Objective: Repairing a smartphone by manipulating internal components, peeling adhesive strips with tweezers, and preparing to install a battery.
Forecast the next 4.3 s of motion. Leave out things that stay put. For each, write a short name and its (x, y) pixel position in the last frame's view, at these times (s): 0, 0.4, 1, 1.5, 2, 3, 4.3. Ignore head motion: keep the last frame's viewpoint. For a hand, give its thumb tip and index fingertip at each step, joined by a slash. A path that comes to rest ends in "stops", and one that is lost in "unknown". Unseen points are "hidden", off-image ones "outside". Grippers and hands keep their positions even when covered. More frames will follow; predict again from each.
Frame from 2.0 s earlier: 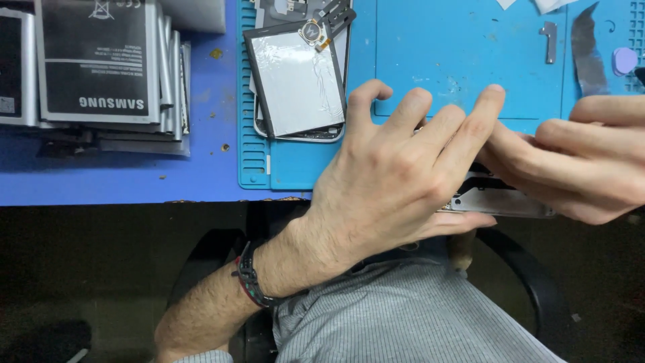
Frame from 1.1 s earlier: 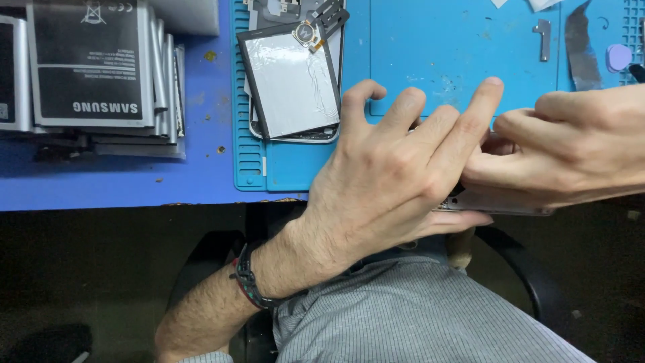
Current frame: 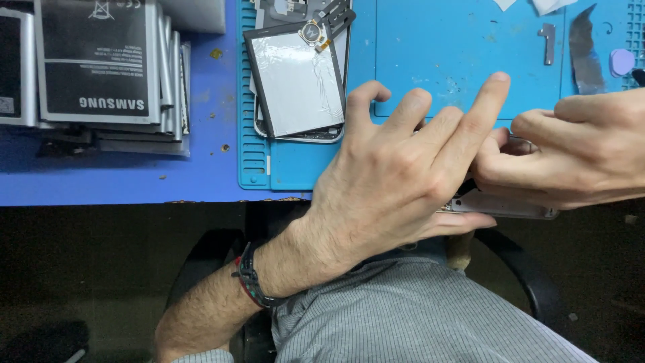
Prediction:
opened smartphone with exposed circuit board: (468, 186) (470, 181) (476, 173) (473, 179) (468, 183) (473, 173) (525, 174)
left hand: (492, 224)/(498, 77) (498, 228)/(497, 75) (487, 227)/(500, 76) (491, 223)/(501, 78) (495, 226)/(500, 80) (494, 223)/(500, 64) (525, 221)/(542, 76)
right hand: (498, 178)/(513, 150) (485, 186)/(523, 151) (582, 154)/(613, 166) (501, 150)/(494, 125) (478, 181)/(493, 130) (605, 234)/(611, 241) (571, 266)/(566, 263)

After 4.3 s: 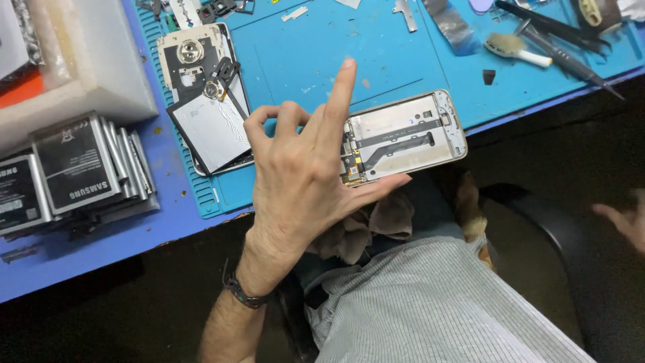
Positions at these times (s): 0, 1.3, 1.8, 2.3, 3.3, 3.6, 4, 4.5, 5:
opened smartphone with exposed circuit board: (383, 141) (369, 133) (357, 126) (367, 137) (393, 139) (367, 162) (375, 182) (366, 145) (369, 148)
black curved tweezers: (556, 27) (556, 27) (556, 27) (556, 27) (589, 67) (597, 77) (487, 60) (439, 68) (425, 78)
left hand: (415, 177)/(344, 68) (407, 165)/(347, 69) (402, 153)/(342, 65) (407, 171)/(346, 78) (368, 167)/(379, 145) (367, 215)/(359, 188) (393, 236)/(410, 206) (356, 145)/(371, 131) (354, 148)/(373, 136)
right hand: (610, 198)/(605, 195) (472, 184)/(465, 176) unknown

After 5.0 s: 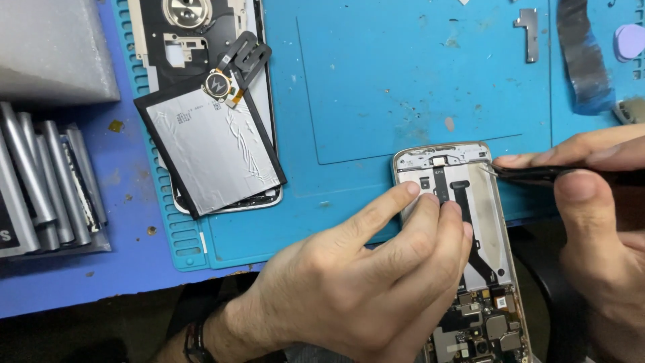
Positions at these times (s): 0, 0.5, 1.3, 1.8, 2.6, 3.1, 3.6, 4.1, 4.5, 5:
opened smartphone with exposed circuit board: (467, 264) (462, 260) (468, 263) (467, 264) (465, 261) (458, 255) stops
black curved tweezers: (574, 175) (564, 164) (570, 160) (573, 163) (565, 160) (562, 157) (567, 165) (560, 158) stops
left hand: (453, 271)/(462, 231) (437, 284)/(463, 224) (456, 270)/(458, 227) (450, 280)/(459, 226) (448, 277)/(459, 224) (443, 263)/(458, 223) (442, 267)/(455, 220) stops
right hand: (571, 163)/(546, 163) (570, 150)/(548, 147) (574, 147)/(569, 140) (577, 156)/(574, 141) (557, 136)/(529, 151) (571, 139)/(542, 147) (581, 158)/(564, 147) (563, 146)/(561, 141) (552, 138)/(529, 149) (570, 142)/(577, 132)

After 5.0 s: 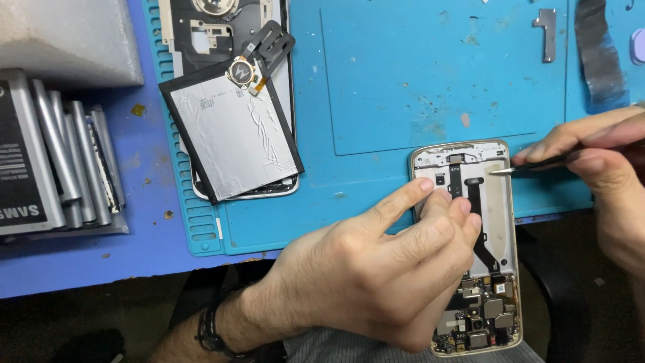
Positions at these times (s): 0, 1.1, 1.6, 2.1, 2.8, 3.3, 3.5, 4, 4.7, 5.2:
black curved tweezers: (574, 158) (583, 167) (573, 155) (577, 156) (574, 165) (579, 176) (580, 184) (584, 207) (589, 205) (576, 194)
left hand: (460, 262)/(474, 220) (456, 266)/(472, 219) (456, 266)/(472, 220) (455, 269)/(471, 222) (451, 268)/(467, 222) (448, 266)/(465, 225) (447, 270)/(466, 228) (453, 263)/(469, 222) (465, 249)/(475, 219) (456, 251)/(474, 217)
right hand: (586, 145)/(593, 136) (583, 163)/(570, 153) (574, 148)/(574, 140) (576, 141)/(547, 147) (586, 154)/(576, 145) (582, 165)/(550, 171) (591, 173)/(552, 180) (592, 200)/(560, 198) (579, 219)/(612, 215) (568, 190)/(554, 178)

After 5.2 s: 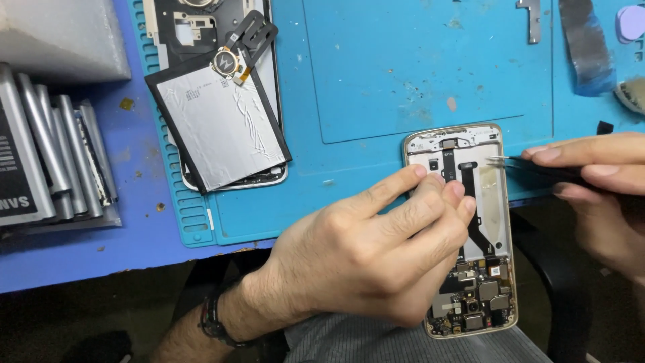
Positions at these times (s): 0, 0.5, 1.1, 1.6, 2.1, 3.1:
black curved tweezers: (572, 178) (578, 205) (572, 196) (567, 193) (567, 180) (574, 185)
right hand: (565, 174)/(551, 164) (594, 242)/(584, 196) (590, 224)/(557, 172) (562, 217)/(587, 195) (557, 184)/(559, 170) (582, 173)/(541, 179)

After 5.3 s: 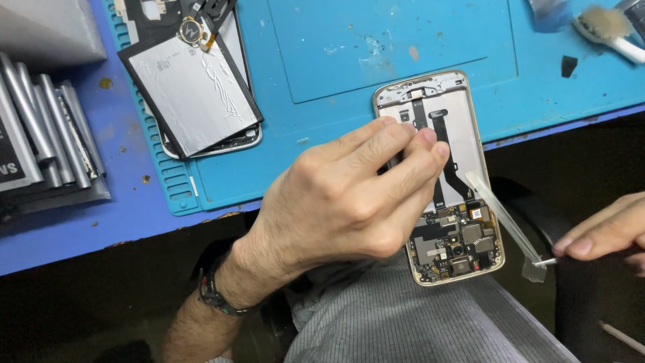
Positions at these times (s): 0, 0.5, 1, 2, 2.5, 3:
opened smartphone with exposed circuit board: (440, 179) (446, 181) (389, 157) (374, 123) stops
black curved tweezers: hidden hidden (614, 163) (590, 201) (595, 202) (612, 215)
left hand: (434, 137)/(420, 157) (443, 143)/(428, 156) (352, 160)/(375, 136) (480, 251)/(485, 203) (426, 291)/(433, 292) (440, 330)/(436, 329)

